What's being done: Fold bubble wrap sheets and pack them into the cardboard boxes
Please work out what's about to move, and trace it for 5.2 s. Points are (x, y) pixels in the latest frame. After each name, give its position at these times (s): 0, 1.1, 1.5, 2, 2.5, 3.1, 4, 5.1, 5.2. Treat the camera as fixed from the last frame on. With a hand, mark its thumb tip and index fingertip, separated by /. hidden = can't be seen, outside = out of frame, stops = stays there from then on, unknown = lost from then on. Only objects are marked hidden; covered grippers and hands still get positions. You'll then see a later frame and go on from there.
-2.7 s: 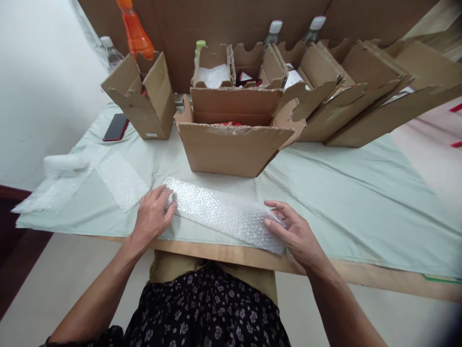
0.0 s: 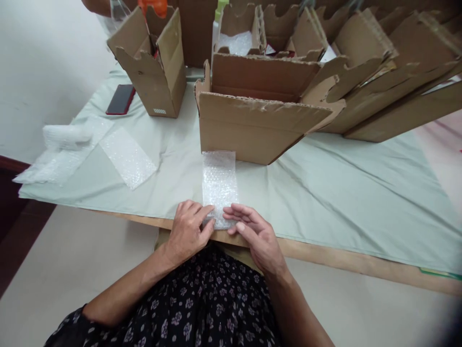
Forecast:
bubble wrap sheet: (219, 190) (220, 187) (220, 187) (222, 191) (222, 187) (222, 189) (216, 199) (241, 211) (242, 210)
left hand: (211, 216)/(215, 209) (207, 213)/(213, 208) (205, 203)/(208, 193) (206, 207)/(209, 197) (210, 192)/(212, 181) (215, 191)/(214, 180) (215, 196)/(213, 179) (217, 217)/(238, 207) (217, 217)/(240, 203)
right hand: (235, 222)/(230, 204) (228, 215)/(224, 208) (230, 214)/(226, 207) (229, 208)/(224, 204) (229, 205)/(226, 195) (230, 202)/(228, 186) (230, 208)/(229, 198) (253, 212)/(248, 205) (257, 210)/(252, 206)

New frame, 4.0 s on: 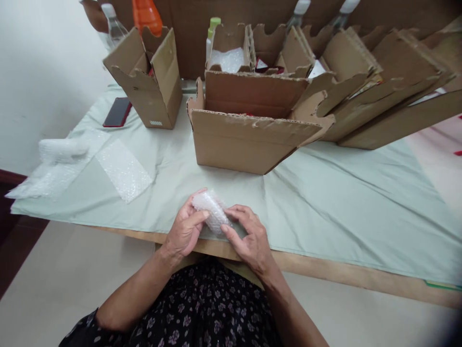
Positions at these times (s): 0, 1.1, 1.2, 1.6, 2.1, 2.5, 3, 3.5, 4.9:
bubble wrap sheet: (212, 212) (237, 225) (238, 225) (299, 214) (286, 148) (280, 115) (272, 133) (271, 130) (243, 145)
cardboard box with red snack bags: (247, 127) (247, 127) (247, 127) (247, 127) (247, 137) (246, 135) (245, 134) (246, 131) (209, 152)
left hand: (210, 210)/(208, 191) (213, 231)/(234, 221) (213, 232)/(236, 216) (202, 135)/(216, 106) (200, 153)/(213, 146) (200, 153)/(213, 144) (200, 154)/(213, 144) (202, 155)/(211, 137) (180, 174)/(175, 162)
right hand: (226, 222)/(224, 211) (248, 228)/(243, 220) (253, 226)/(247, 221) (330, 210)/(315, 203) unknown

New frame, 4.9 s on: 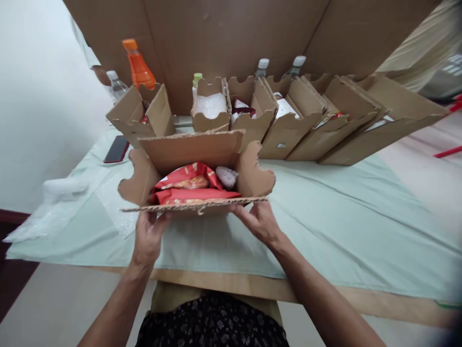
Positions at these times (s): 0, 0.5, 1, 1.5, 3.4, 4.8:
bubble wrap sheet: (227, 177) (238, 194) (233, 190) (223, 188) (211, 172) (201, 178)
cardboard box with red snack bags: (199, 183) (213, 205) (210, 204) (199, 195) (199, 161) (195, 161)
left hand: (172, 208)/(167, 195) (181, 229)/(177, 218) (185, 241)/(170, 218) (164, 216)/(156, 202) (191, 201)/(184, 182) (180, 195)/(171, 180)
right hand: (229, 198)/(231, 189) (241, 228)/(244, 236) (241, 218)/(242, 210) (228, 222)/(233, 206) (215, 190)/(217, 188) (208, 197)/(209, 197)

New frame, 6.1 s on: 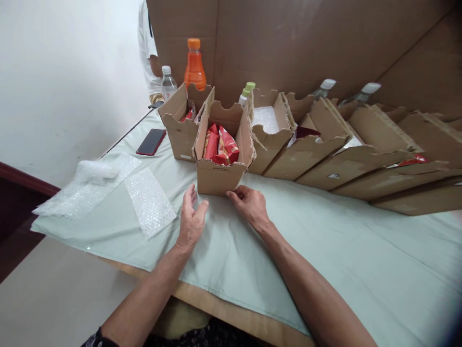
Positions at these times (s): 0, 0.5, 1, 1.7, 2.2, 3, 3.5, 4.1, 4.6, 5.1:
cardboard box with red snack bags: (222, 152) (223, 152) (224, 140) (225, 129) stops
cardboard box with snack packets: (183, 123) (183, 123) (183, 123) (183, 123) (183, 123) (190, 158) (302, 195) (298, 193) (289, 174) (289, 174)
left hand: (204, 199)/(195, 184) (207, 202)/(199, 186) (210, 204)/(201, 187) (210, 204)/(204, 189) (211, 205)/(205, 189) (245, 255)/(247, 255) (241, 248)/(242, 251) (239, 233)/(233, 199) (220, 221)/(222, 202) (160, 219)/(164, 221)
right hand: (229, 192)/(231, 198) (218, 197)/(213, 192) (217, 184)/(214, 174) (215, 170)/(215, 158) (204, 147)/(197, 126) (219, 169)/(214, 174) (385, 183)/(371, 179) (308, 223)/(307, 219) (297, 214)/(297, 207) (302, 217)/(301, 212)

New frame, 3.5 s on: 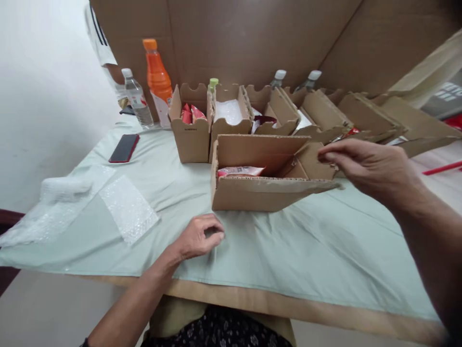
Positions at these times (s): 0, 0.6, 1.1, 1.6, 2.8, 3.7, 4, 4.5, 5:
cardboard box with snack packets: (267, 175) (262, 174) (251, 159) stops
bubble wrap sheet: (129, 208) (129, 208) (129, 208) (122, 205) (232, 226) (239, 199) (252, 211) (256, 213) (243, 219)
left hand: (221, 233)/(223, 236) (217, 220)/(208, 190) (200, 212)/(200, 195) (141, 223)/(146, 223) (219, 209)/(222, 208) (228, 211)/(219, 215) (244, 225)/(245, 230) (249, 229)/(232, 230) (223, 207)/(210, 206)
right hand: (324, 154)/(315, 152) (277, 200)/(277, 196) (269, 194)/(269, 188) (273, 195)/(272, 191) (243, 233)/(240, 238) (295, 203)/(295, 209) (247, 231)/(239, 228) (246, 225)/(255, 241) unknown

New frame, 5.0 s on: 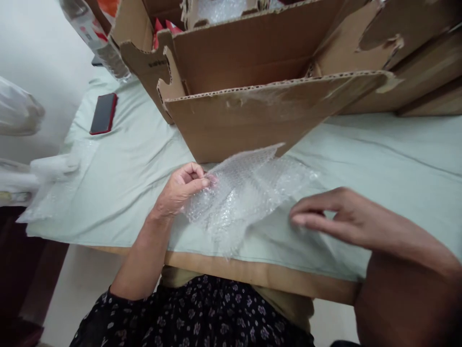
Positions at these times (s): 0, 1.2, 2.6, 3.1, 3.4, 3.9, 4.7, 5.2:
bubble wrap sheet: (242, 193) (246, 215) (250, 213) (247, 209) (247, 206) (248, 205) (255, 193) (257, 198)
left hand: (212, 180)/(199, 179) (200, 185)/(201, 164) (241, 208)/(235, 179) (243, 209)/(237, 177) (238, 199)/(234, 178) (212, 196)/(220, 172) (216, 187)/(214, 166) (213, 183)/(211, 183)

